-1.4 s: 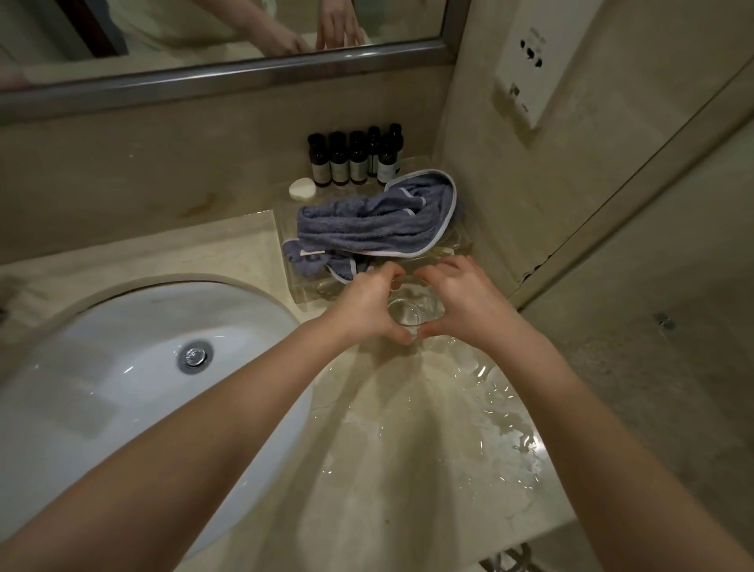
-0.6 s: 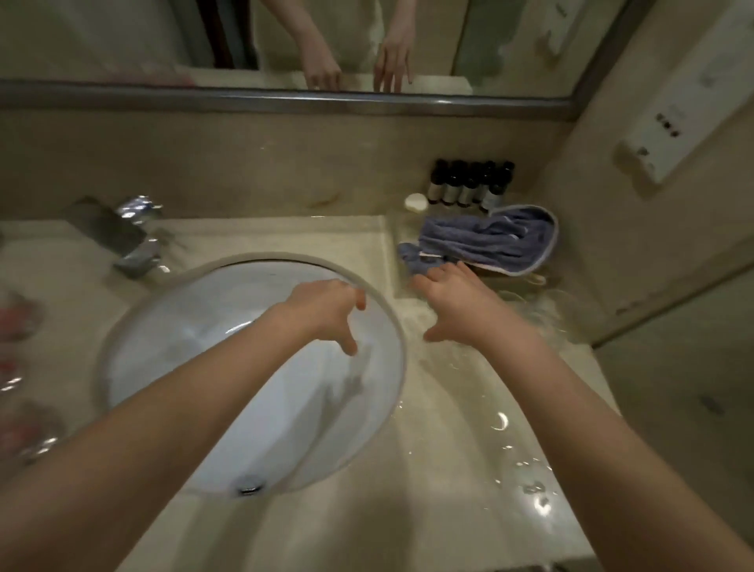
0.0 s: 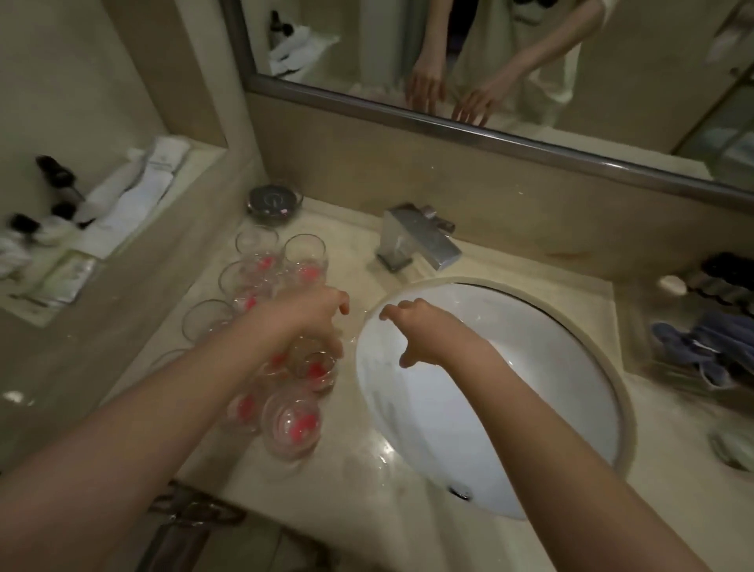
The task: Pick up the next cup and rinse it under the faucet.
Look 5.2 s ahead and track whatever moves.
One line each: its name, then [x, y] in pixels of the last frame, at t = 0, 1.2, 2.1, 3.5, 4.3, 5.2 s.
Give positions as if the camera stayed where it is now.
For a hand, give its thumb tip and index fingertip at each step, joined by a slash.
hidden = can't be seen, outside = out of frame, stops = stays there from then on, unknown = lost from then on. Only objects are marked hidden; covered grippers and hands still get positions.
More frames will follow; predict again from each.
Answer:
clear glass cup with red stain: [313, 361] [395, 318] [437, 325] [442, 317] [457, 305] [454, 306]
left hand: [340, 355]/[348, 309] [411, 315]/[383, 287] [442, 297]/[441, 306] [445, 287]/[437, 288] [473, 296]/[469, 313] [452, 304]/[445, 299]
right hand: [405, 357]/[383, 311] [411, 313]/[408, 299] [460, 233]/[455, 236] [455, 298]/[433, 323] [464, 288]/[461, 294] [475, 299]/[455, 309]

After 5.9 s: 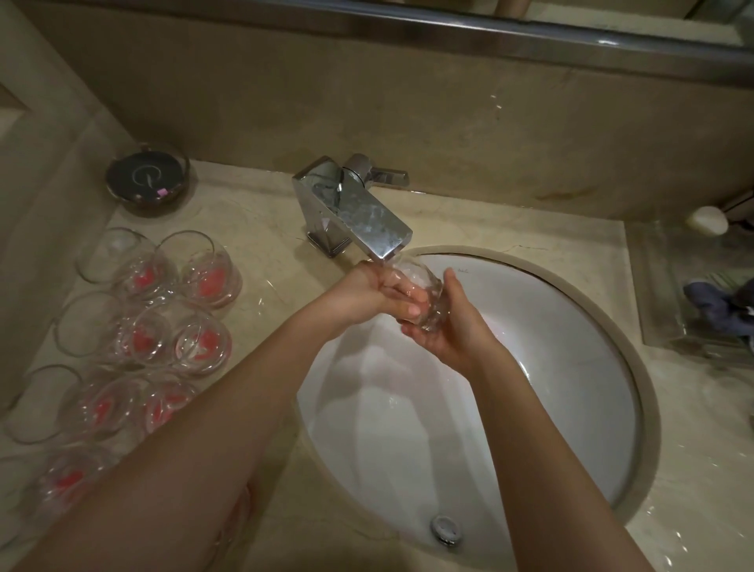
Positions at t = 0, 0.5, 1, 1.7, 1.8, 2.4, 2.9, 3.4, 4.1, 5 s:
left hand: [413, 319]/[422, 299] [421, 305]/[419, 284] [426, 296]/[441, 269] [424, 302]/[432, 285] [424, 302]/[432, 285] [425, 300]/[436, 275] [417, 296]/[423, 288] [415, 291]/[423, 282] [415, 301]/[418, 287] [437, 278]/[402, 260]
right hand: [438, 269]/[402, 284] [442, 275]/[418, 280] [430, 279]/[413, 278] [428, 278]/[428, 264] [428, 281]/[428, 263] [442, 271]/[417, 294] [421, 299]/[419, 283] [418, 303]/[421, 277] [433, 270]/[402, 285] [428, 281]/[404, 293]

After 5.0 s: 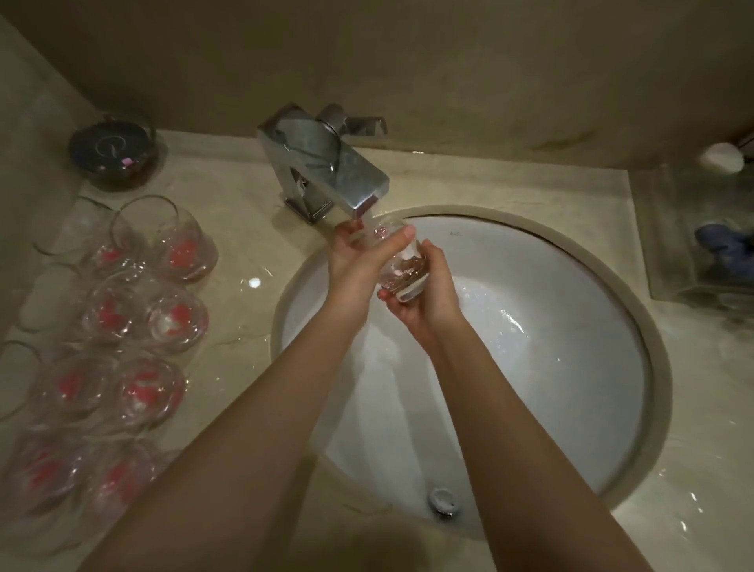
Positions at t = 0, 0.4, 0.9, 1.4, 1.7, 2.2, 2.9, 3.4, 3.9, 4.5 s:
clear glass cup with red stain: [397, 261] [398, 253] [380, 257] [378, 260] [379, 262] [379, 266] [374, 268] [369, 275] [365, 279] [389, 294]
left hand: [421, 233]/[385, 220] [424, 220]/[392, 218] [384, 221]/[381, 218] [364, 225]/[371, 221] [360, 228]/[383, 233] [375, 234]/[392, 241] [371, 241]/[378, 239] [374, 250]/[369, 240] [378, 257]/[370, 247] [400, 262]/[397, 262]
right hand: [415, 242]/[391, 257] [431, 245]/[404, 253] [402, 210]/[376, 235] [391, 212]/[363, 231] [368, 239]/[383, 241] [380, 236]/[380, 252] [387, 226]/[372, 244] [415, 169]/[401, 166] [374, 122]/[376, 111] [405, 248]/[384, 249]

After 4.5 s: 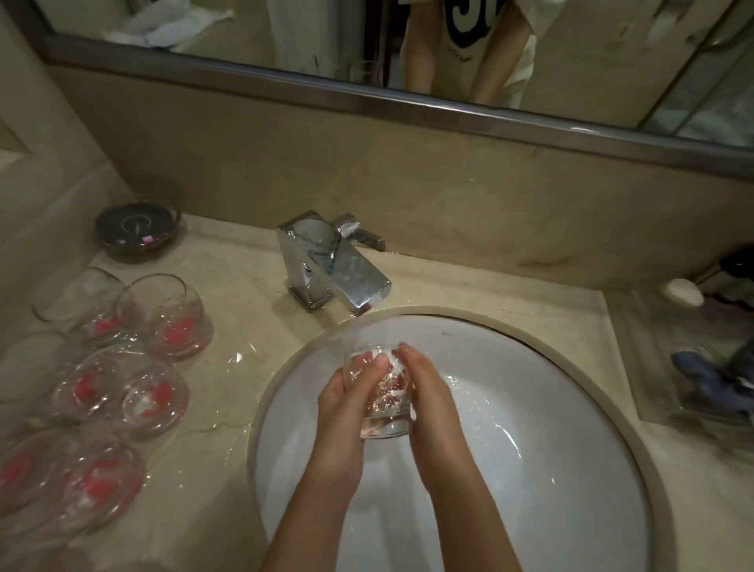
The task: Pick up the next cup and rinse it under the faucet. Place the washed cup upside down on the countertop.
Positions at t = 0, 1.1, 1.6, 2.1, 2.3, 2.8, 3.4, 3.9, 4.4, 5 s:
clear glass cup with red stain: [381, 392] [707, 504] outside outside outside [738, 479] [732, 492] stops
left hand: [396, 361]/[391, 359] outside outside outside outside outside [658, 527]/[647, 438] [322, 502]/[338, 399] outside/[144, 485] outside/[127, 546]
right hand: [401, 347]/[379, 345] outside outside outside outside outside outside [458, 492]/[426, 404] outside/[142, 487] outside/[125, 543]

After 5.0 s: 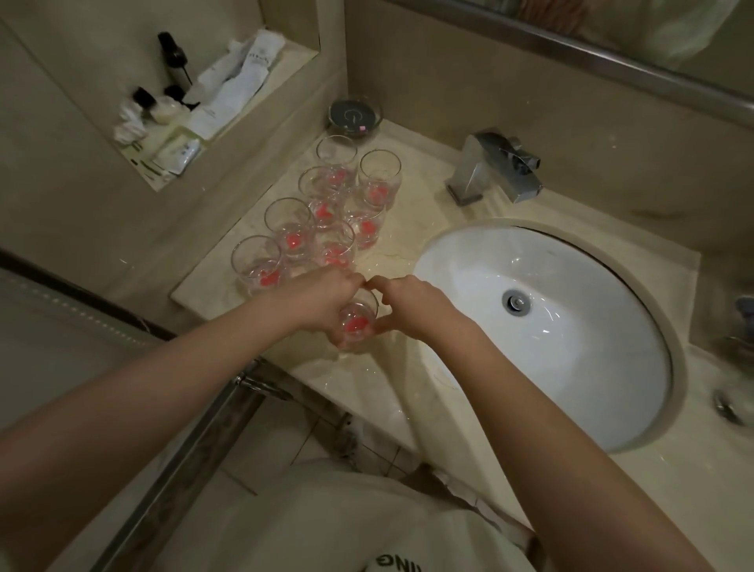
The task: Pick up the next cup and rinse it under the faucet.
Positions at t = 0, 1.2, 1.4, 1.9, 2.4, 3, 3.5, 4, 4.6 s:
clear glass cup with red stain: [357, 316] [480, 256] [488, 244] [496, 238] [499, 235] [499, 246] [504, 253] [512, 246] [521, 241]
left hand: [346, 345]/[362, 287] [484, 270]/[490, 232] [496, 258]/[496, 217] [505, 253]/[502, 211] [525, 243]/[509, 212] [507, 249]/[503, 223] [505, 243]/[503, 245] [514, 242]/[525, 241] [531, 241]/[546, 227]
right hand: [366, 327]/[364, 284] [549, 203]/[554, 188] [532, 168]/[541, 149] [527, 170]/[527, 150] [531, 166]/[533, 151] [529, 232]/[495, 243] [527, 236]/[512, 250] [542, 231]/[516, 243] [540, 237]/[521, 242]

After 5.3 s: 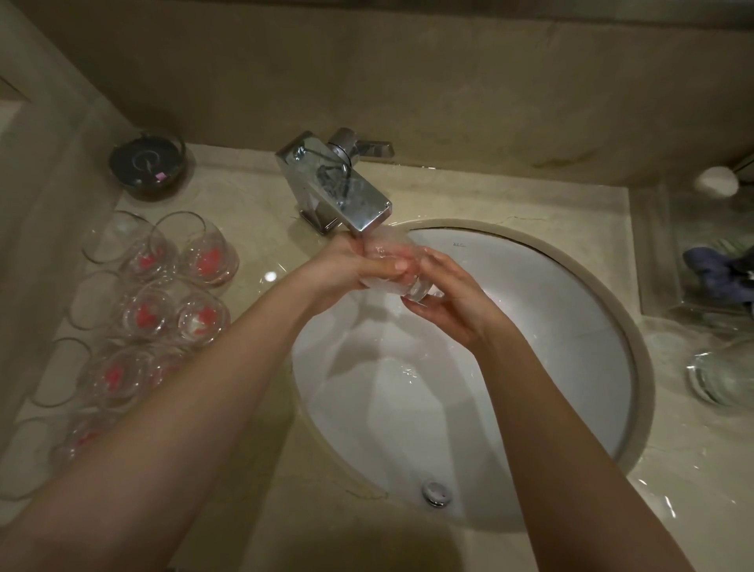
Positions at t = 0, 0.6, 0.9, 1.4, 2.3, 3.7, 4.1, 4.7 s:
clear glass cup with red stain: [396, 263] [405, 263] [401, 261] [404, 265] [400, 272] [395, 282] [384, 274] [382, 277]
left hand: [409, 272]/[421, 239] [416, 283]/[425, 260] [413, 275]/[427, 250] [407, 271]/[417, 259] [406, 264]/[412, 264] [413, 255]/[396, 251] [390, 244]/[391, 254] [376, 253]/[386, 261]
right hand: [415, 258]/[405, 254] [425, 237]/[401, 259] [421, 245]/[408, 252] [426, 244]/[408, 266] [426, 246]/[397, 272] [423, 266]/[421, 275] [402, 258]/[398, 268] [399, 243]/[388, 262]

